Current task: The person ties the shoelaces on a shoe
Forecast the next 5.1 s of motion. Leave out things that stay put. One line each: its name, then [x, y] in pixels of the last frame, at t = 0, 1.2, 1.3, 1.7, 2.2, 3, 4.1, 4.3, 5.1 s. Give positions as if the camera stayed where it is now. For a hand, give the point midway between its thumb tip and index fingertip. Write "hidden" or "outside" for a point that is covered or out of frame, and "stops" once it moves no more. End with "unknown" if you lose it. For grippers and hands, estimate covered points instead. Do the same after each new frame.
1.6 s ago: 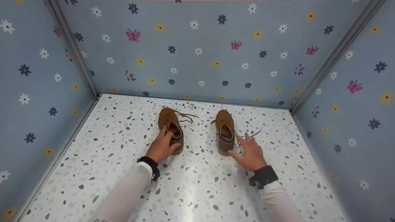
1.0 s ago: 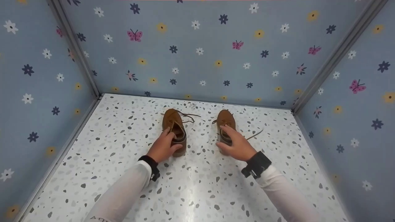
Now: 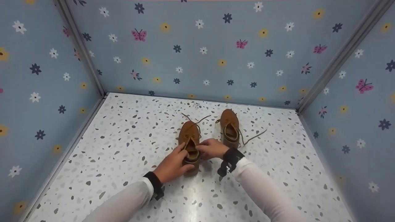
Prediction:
brown suede shoe: [190, 147] [196, 160] stops
brown shoelace: [196, 124] [199, 146] [199, 146] [199, 147] [199, 148] [202, 141] [206, 144] [206, 144] [206, 136]
left hand: [187, 158] [189, 155] [189, 151] [186, 141] [188, 144] [188, 130] [194, 129] [197, 130] [202, 133]
right hand: [192, 145] [201, 154] [202, 152] [202, 147] [202, 148] [208, 132] [220, 120] [219, 119] [203, 109]

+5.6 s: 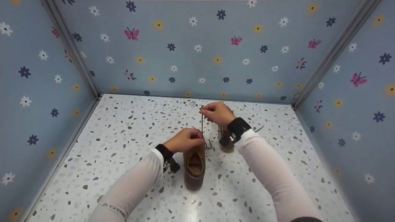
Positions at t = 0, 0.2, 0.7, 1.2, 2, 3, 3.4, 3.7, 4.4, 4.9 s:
brown shoelace: [202, 134] [202, 135] [201, 141] [201, 142] [200, 144] [202, 140] stops
left hand: [199, 139] [198, 139] [195, 137] [194, 136] [194, 136] [191, 135] stops
right hand: [196, 110] [195, 111] [205, 114] [207, 133] [198, 146] [209, 142] [220, 146] [221, 139] [215, 135] [208, 143]

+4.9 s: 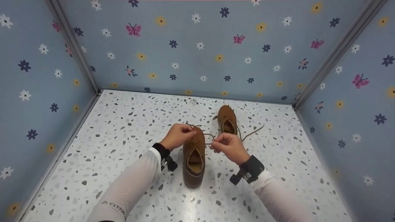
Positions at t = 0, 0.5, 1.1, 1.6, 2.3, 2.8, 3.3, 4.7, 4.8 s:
brown shoelace: [202, 138] [197, 143] [193, 143] [194, 144] [193, 145] [193, 144] [193, 144] [200, 139] [201, 140]
left hand: [191, 130] [191, 131] [186, 135] [184, 140] [185, 142] [186, 143] [186, 143] [184, 133] [184, 131]
right hand: [208, 142] [197, 150] [194, 147] [206, 132] [199, 126] [193, 138] [195, 140] [214, 108] [216, 107]

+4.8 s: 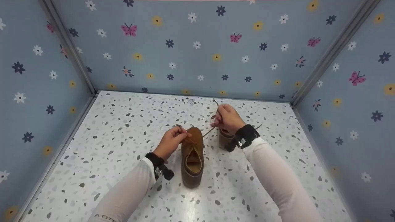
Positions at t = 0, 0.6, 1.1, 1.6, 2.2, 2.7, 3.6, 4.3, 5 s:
brown shoelace: [199, 140] [197, 142] [197, 143] [196, 145] [195, 147] [195, 149] [195, 149] [194, 149] [195, 146]
left hand: [182, 131] [177, 120] [177, 122] [179, 127] [175, 131] [173, 134] stops
right hand: [214, 106] [216, 108] [221, 112] [224, 117] [236, 120] [241, 125] [236, 129] [230, 127] [231, 124]

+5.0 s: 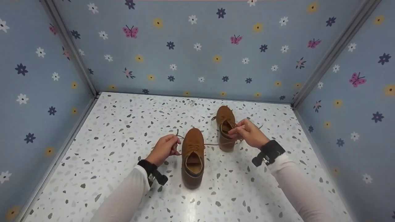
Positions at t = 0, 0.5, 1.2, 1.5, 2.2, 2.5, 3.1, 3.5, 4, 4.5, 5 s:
brown shoelace: [196, 147] [195, 146] [195, 145] [195, 145] [196, 145] [196, 145] [197, 143] [196, 139] [189, 145] stops
left hand: [175, 137] [176, 136] [176, 134] [178, 148] [180, 137] [186, 138] [188, 140] [189, 141] [188, 142] [189, 140] [184, 138]
right hand: [232, 125] [229, 120] [222, 114] [222, 114] [222, 112] [218, 112] [208, 109] [189, 106] [173, 111] [190, 107] [203, 119]

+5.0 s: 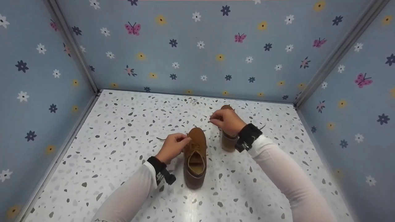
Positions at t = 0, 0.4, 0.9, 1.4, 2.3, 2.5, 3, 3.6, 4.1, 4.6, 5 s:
left hand: [186, 137] [185, 137] [186, 136] [182, 137] [177, 133] [178, 135] [179, 138] [178, 135] [178, 132] [179, 133] [180, 138]
right hand: [206, 119] [198, 139] [187, 145] [188, 142] [194, 142] [195, 142] [194, 143] [194, 138] [194, 133] [197, 132] [198, 131]

